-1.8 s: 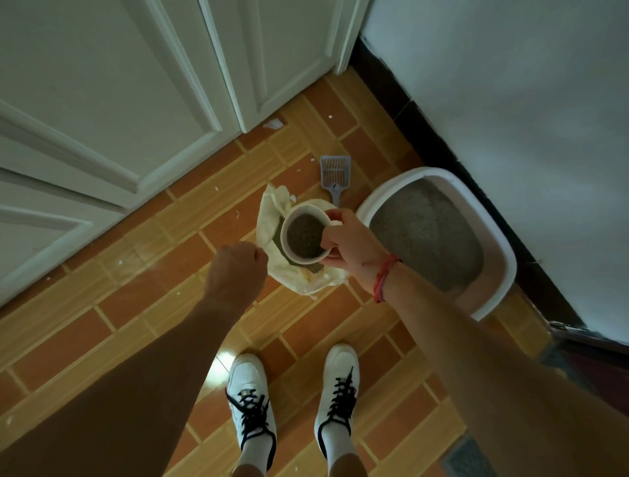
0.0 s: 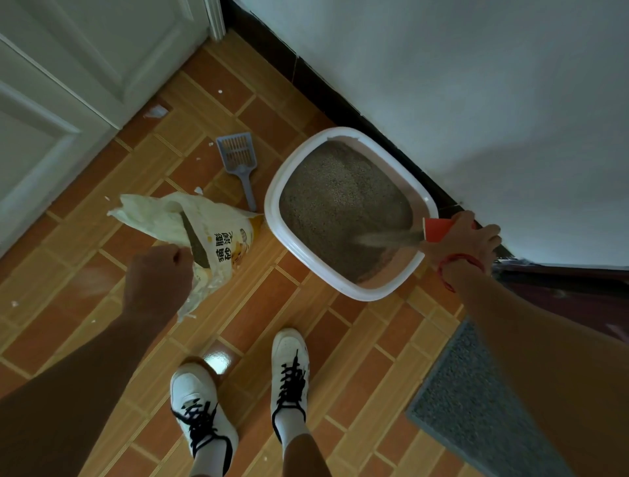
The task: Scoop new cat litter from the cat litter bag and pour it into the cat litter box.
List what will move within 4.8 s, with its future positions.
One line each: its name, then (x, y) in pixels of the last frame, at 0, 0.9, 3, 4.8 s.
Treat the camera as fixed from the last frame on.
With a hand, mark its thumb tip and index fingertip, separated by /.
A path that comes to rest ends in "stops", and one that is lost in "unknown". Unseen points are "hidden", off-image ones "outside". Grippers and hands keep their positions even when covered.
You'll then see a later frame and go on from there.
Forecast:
red paper cup: (439, 230) (354, 211) hidden (269, 208)
pale yellow cat litter bag: (197, 241) (170, 250) (134, 246) (156, 251)
left hand: (181, 246)/(179, 272) (134, 257)/(130, 288) (105, 271)/(95, 299) (111, 269)/(108, 301)
right hand: (421, 247)/(457, 223) (337, 218)/(377, 200) (192, 240)/(210, 227) (269, 210)/(274, 211)

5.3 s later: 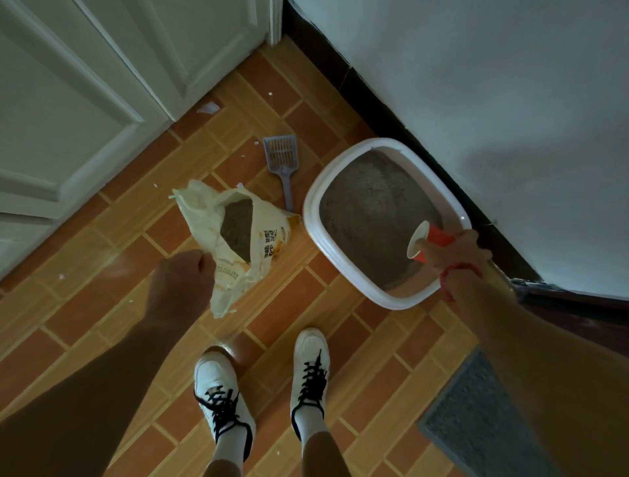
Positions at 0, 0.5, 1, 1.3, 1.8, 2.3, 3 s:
red paper cup: (412, 225) (478, 237) (486, 234) (473, 230) (386, 201) (243, 194) (223, 236)
pale yellow cat litter bag: (236, 241) (247, 237) (252, 237) (250, 238) (232, 238) (222, 240) (211, 238)
left hand: (203, 253)/(201, 280) (219, 248)/(217, 276) (225, 245)/(225, 276) (221, 248)/(223, 277) (196, 247)/(194, 269) (181, 249)/(181, 272) (167, 254)/(168, 277)

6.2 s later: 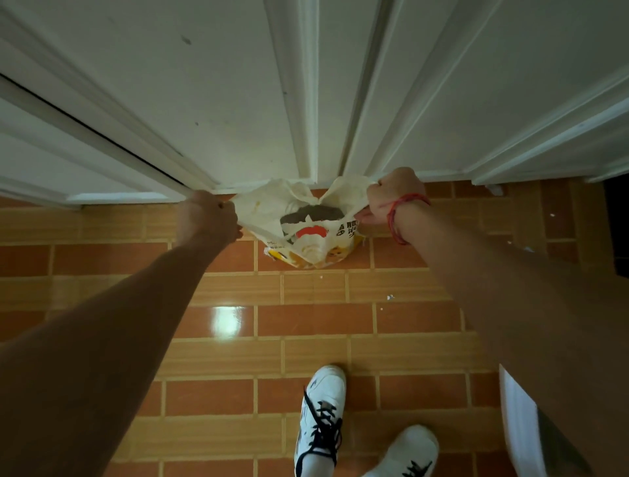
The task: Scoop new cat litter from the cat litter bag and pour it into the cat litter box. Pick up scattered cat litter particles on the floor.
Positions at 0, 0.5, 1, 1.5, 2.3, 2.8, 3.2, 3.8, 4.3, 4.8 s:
pale yellow cat litter bag: hidden hidden (300, 205) (391, 325) stops

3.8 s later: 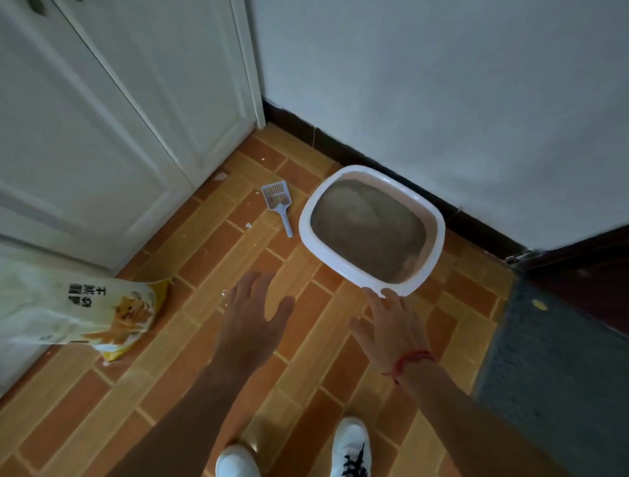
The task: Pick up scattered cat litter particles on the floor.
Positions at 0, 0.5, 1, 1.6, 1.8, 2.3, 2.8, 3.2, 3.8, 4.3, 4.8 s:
left hand: (293, 298)/(276, 274) (273, 277)/(286, 276) (251, 287)/(268, 282) (249, 290)/(264, 283) (245, 293)/(260, 285) (248, 296)/(264, 289) (259, 293)/(274, 290) (254, 294)/(269, 288) (252, 296)/(268, 289) (270, 299)/(286, 296) (259, 297)/(275, 294)
right hand: (349, 315)/(365, 285) (328, 302)/(328, 296) (309, 299)/(308, 298) (285, 296)/(284, 299) (286, 294)/(286, 299) (277, 294)/(277, 300) (287, 297)/(285, 302) (289, 313)/(288, 314) (286, 311)/(288, 312) (266, 315)/(268, 315) (318, 301)/(316, 302)

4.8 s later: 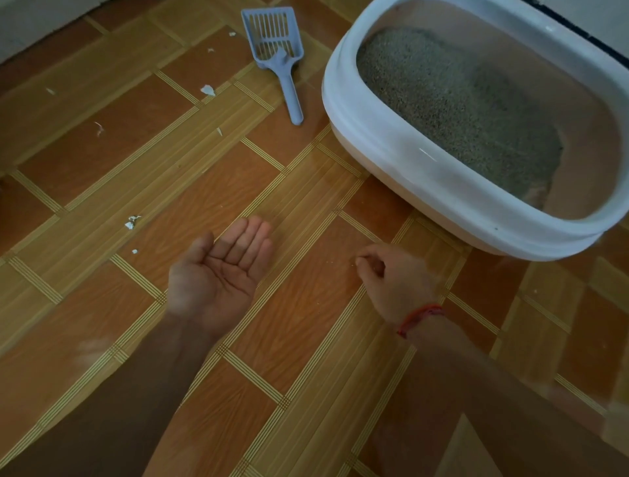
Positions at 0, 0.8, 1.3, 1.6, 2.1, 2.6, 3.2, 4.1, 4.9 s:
left hand: (217, 232)/(259, 221) (234, 230)/(274, 219) (268, 228)/(309, 223) (257, 224)/(295, 213) (239, 222)/(278, 208) (239, 224)/(278, 211) (262, 231)/(300, 224) (233, 229)/(270, 216) (257, 240)/(296, 234)
right hand: (359, 256)/(352, 257) (353, 258)/(350, 264) (277, 257)/(273, 260) (298, 257)/(299, 260) (335, 258)/(333, 259) (332, 254)/(331, 259) (254, 263)/(259, 265) (315, 293)/(316, 302) (259, 270)/(262, 271)

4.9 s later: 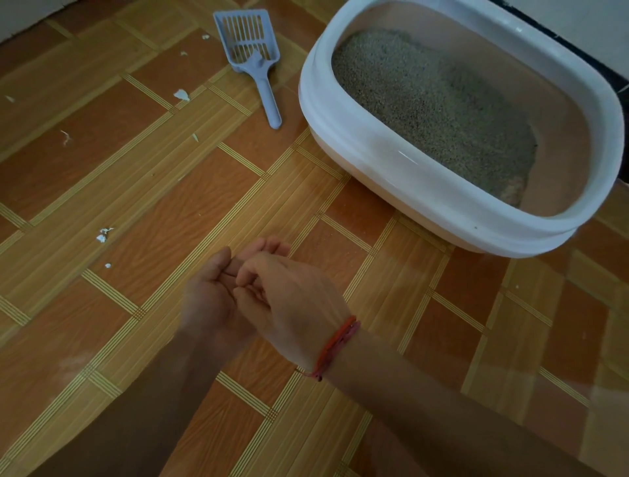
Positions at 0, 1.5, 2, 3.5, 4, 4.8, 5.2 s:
left hand: (237, 249)/(276, 241) (235, 245)/(272, 237) (213, 240)/(251, 226) unknown
right hand: (237, 281)/(241, 281) (236, 273)/(239, 273) (309, 243)/(310, 246) (233, 270)/(235, 281) (243, 272)/(245, 278) (354, 265)/(350, 266) (352, 256)/(351, 260)

